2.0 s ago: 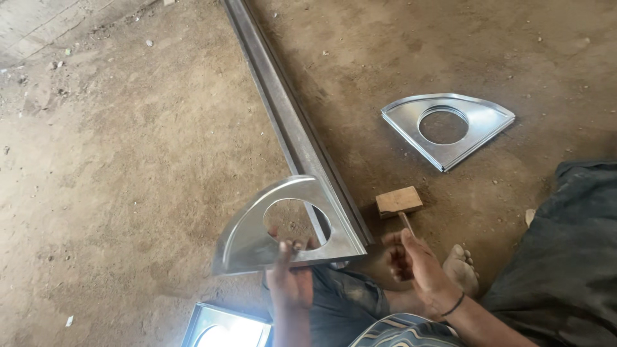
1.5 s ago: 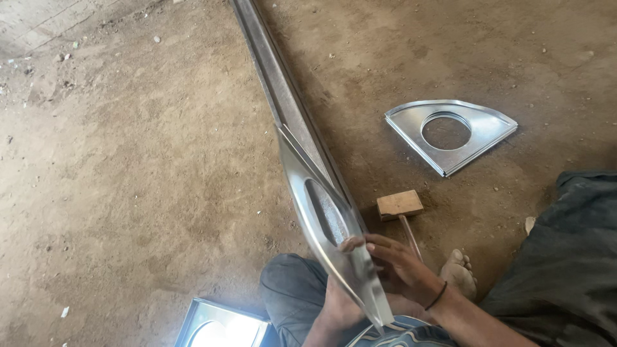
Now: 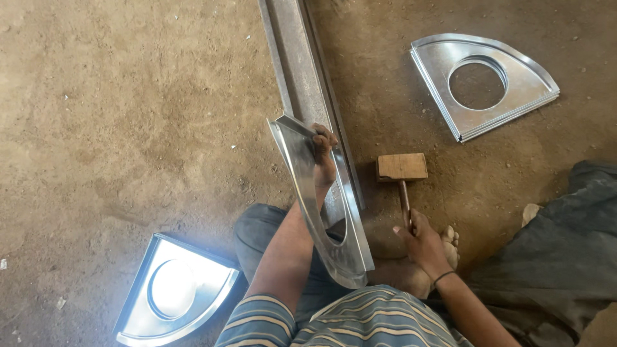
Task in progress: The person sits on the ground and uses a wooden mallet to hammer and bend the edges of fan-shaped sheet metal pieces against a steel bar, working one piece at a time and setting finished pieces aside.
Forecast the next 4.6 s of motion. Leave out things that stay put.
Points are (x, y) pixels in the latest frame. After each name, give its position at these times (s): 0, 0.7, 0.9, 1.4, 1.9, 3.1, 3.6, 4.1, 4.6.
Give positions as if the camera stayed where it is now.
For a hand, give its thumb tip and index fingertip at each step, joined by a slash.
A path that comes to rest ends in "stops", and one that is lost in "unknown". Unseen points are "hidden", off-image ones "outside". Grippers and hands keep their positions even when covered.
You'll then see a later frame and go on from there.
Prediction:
fan-shaped sheet metal piece with round hole: (321, 200) (324, 199) (322, 199) (311, 202) (309, 203) (311, 200) (323, 170) (307, 124) (302, 118)
wooden mallet: (402, 175) (411, 169) (509, 126) (460, 120) (519, 120) (378, 144) (355, 120) (348, 83) (360, 119)
left hand: (318, 135)/(327, 137) (324, 133)/(333, 134) (322, 133)/(331, 135) (311, 135)/(320, 143) (312, 139)/(322, 143) (313, 138)/(323, 139) (324, 105)/(328, 112) (324, 174)/(315, 147) (316, 165)/(316, 146)
right hand: (397, 230)/(409, 214) (400, 235)/(404, 240) (466, 226)/(451, 226) (451, 204)/(433, 220) (454, 201)/(433, 211) (373, 200)/(377, 212) (351, 189)/(363, 185) (342, 150)/(355, 148) (358, 191)/(367, 187)

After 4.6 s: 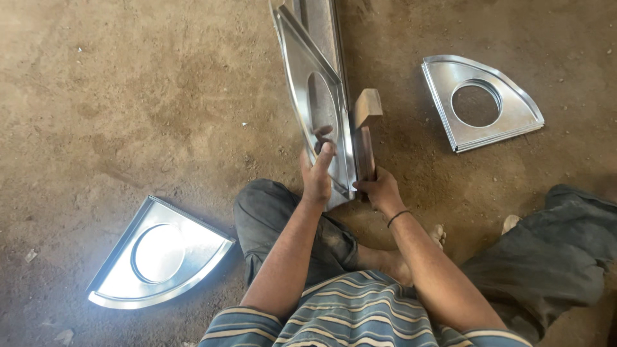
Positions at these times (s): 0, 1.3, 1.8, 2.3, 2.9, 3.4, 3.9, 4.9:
fan-shaped sheet metal piece with round hole: (316, 104) (324, 114) (321, 111) (320, 107) (317, 107) (313, 105) (317, 109) (323, 105)
wooden mallet: (367, 116) (523, 127) (547, 143) (567, 145) (538, 174) (395, 179) (484, 165) (554, 163)
left hand: (325, 146)/(327, 131) (332, 132)/(333, 141) (331, 135)/(330, 138) (330, 134)/(328, 136) (326, 135)/(322, 135) (322, 138)/(318, 135) (327, 136)/(327, 135) (339, 137)/(333, 141)
right hand: (356, 184)/(364, 182) (480, 237)/(459, 229) (505, 231)/(478, 231) (481, 214)/(453, 214) (446, 211)/(430, 214) (402, 218)/(397, 237) (429, 210)/(411, 223) (509, 162)/(495, 173)

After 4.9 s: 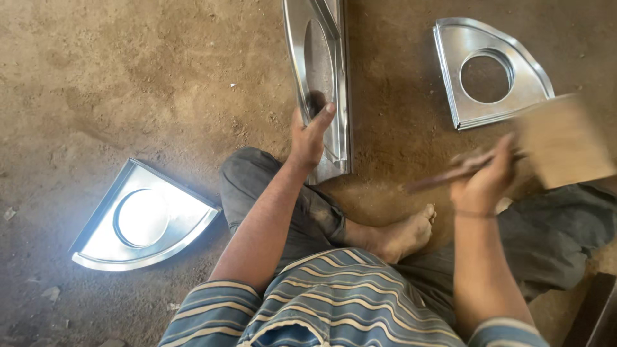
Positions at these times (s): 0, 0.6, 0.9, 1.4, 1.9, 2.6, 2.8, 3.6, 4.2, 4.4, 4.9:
fan-shaped sheet metal piece with round hole: (318, 67) (321, 72) (321, 69) (311, 74) (313, 69) (306, 78) (304, 79) (300, 83) (295, 90) (293, 94) (292, 103)
wooden mallet: (557, 147) (575, 120) (403, 101) (435, 117) (373, 134) (448, 88) (575, 129) (385, 126) (378, 123) (525, 121) (370, 119)
left hand: (333, 106)/(327, 109) (324, 109)/(327, 112) (326, 109)/(330, 110) (310, 111)/(316, 115) (312, 110)/(320, 115) (308, 122)/(313, 128) (305, 127)/(312, 133) (301, 133)/(307, 135) (294, 141)/(300, 143) (289, 147)/(297, 148) (289, 156)/(297, 155)
right hand: (511, 143)/(493, 153) (506, 158)/(481, 160) (395, 158)/(390, 171) (415, 168)/(397, 183) (390, 183)/(380, 202) (430, 158)/(411, 176) (447, 162)/(419, 162) (383, 176)/(373, 196) (381, 172)/(373, 195) (425, 162)/(402, 170) (370, 172)/(363, 194)

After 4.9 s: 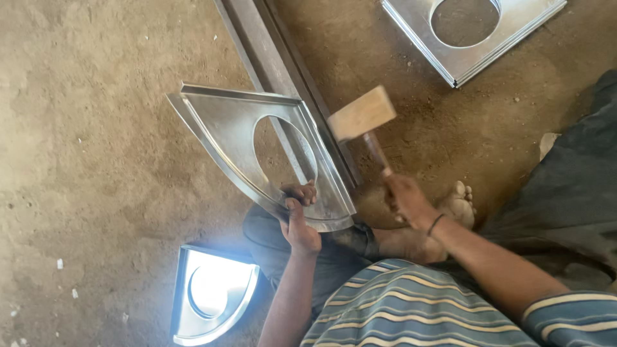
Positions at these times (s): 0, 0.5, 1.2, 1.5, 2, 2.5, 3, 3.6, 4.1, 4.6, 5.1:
fan-shaped sheet metal piece with round hole: (273, 154) (272, 163) (272, 165) (273, 165) (273, 161) (272, 158) (266, 134) (258, 120) (258, 111) (260, 108) (282, 128)
wooden mallet: (364, 121) (427, 67) (341, 98) (341, 93) (391, 61) (375, 95) (355, 135) (363, 151) (423, 123) (379, 158) (410, 158)
left hand: (289, 203)/(300, 196) (289, 208)/(298, 202) (288, 212)/(298, 205) (287, 212)/(298, 205) (289, 210)/(298, 202) (289, 206)/(298, 197) (285, 185)/(292, 177) (276, 163)/(285, 160) (273, 146)/(280, 145) (279, 143)/(280, 138) (280, 153)/(282, 155)
right hand: (387, 173)/(392, 196) (390, 135)/(385, 163) (369, 138)/(369, 163) (365, 132)/(368, 159) (383, 128)/(378, 150) (385, 156)/(385, 181) (382, 181)/(388, 205) (395, 195)/(397, 219) (410, 193)/(407, 216) (392, 211)/(401, 226) (413, 203)/(420, 214)

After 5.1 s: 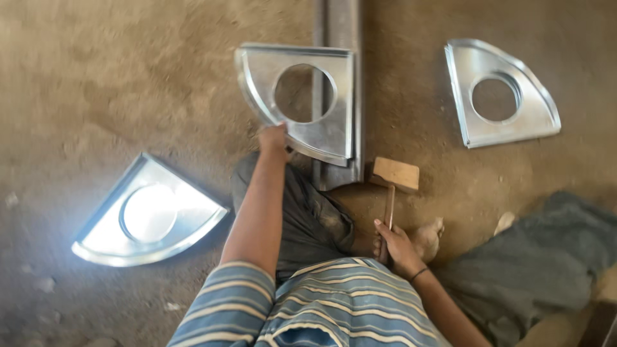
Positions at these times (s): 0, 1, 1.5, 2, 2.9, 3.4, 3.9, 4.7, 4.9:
fan-shaped sheet metal piece with round hole: (301, 98) (297, 91) (304, 89) (304, 85) (335, 75) (335, 73) (298, 85) (320, 85) (326, 85)
wooden mallet: (394, 183) (391, 88) (323, 28) (320, 56) (408, 148) (406, 149) (399, 67) (437, 189) (434, 198)
left hand: (287, 119)/(285, 122) (269, 100)/(270, 117) (270, 94)/(266, 109) (273, 95)/(271, 110) (311, 96)/(307, 98) (311, 93)/(306, 96) (268, 95)/(267, 94) unknown
right hand: (378, 222)/(379, 233) (419, 162)/(425, 168) (362, 84)/(379, 77) (376, 97)/(391, 91) (451, 188)/(450, 174) (442, 193)/(445, 179) (439, 160)/(443, 132) (463, 250)/(466, 233) (463, 260)/(462, 243)

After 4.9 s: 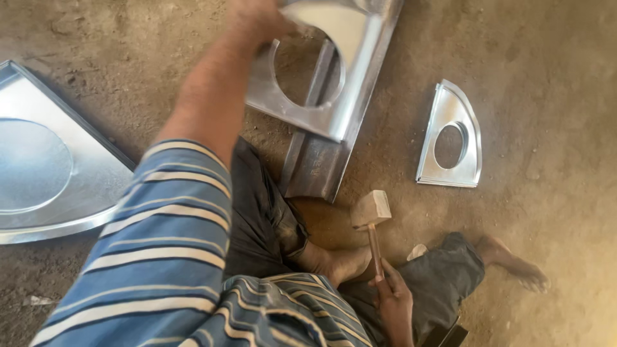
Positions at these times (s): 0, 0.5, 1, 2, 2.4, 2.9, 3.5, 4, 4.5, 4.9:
fan-shaped sheet metal piece with round hole: (313, 69) (314, 76) (298, 80) (269, 83) (248, 69) (315, 16) (291, 104) (283, 83) stops
wooden mallet: (371, 217) (373, 215) (376, 210) (390, 83) (367, 207) (362, 201) (359, 199) (357, 200) (385, 208) (477, 270)
left hand: (297, 24)/(277, 8) (305, 42)/(285, 17) (284, 46)/(263, 19) (265, 49)/(243, 17) (255, 119)/(247, 104) (339, 43)/outside (320, 156)/(339, 93) (315, 141)/(336, 82) (318, 141)/(342, 81) (317, 139)/(343, 81)
right hand: (379, 278)/(380, 261) (390, 272)/(391, 257) (385, 267)/(392, 250) (374, 173)/(384, 153) (347, 246)/(346, 243) (338, 234)/(335, 235) (333, 232)/(330, 231) (332, 230)/(328, 231) (347, 245)/(345, 247) (392, 263)/(376, 257)

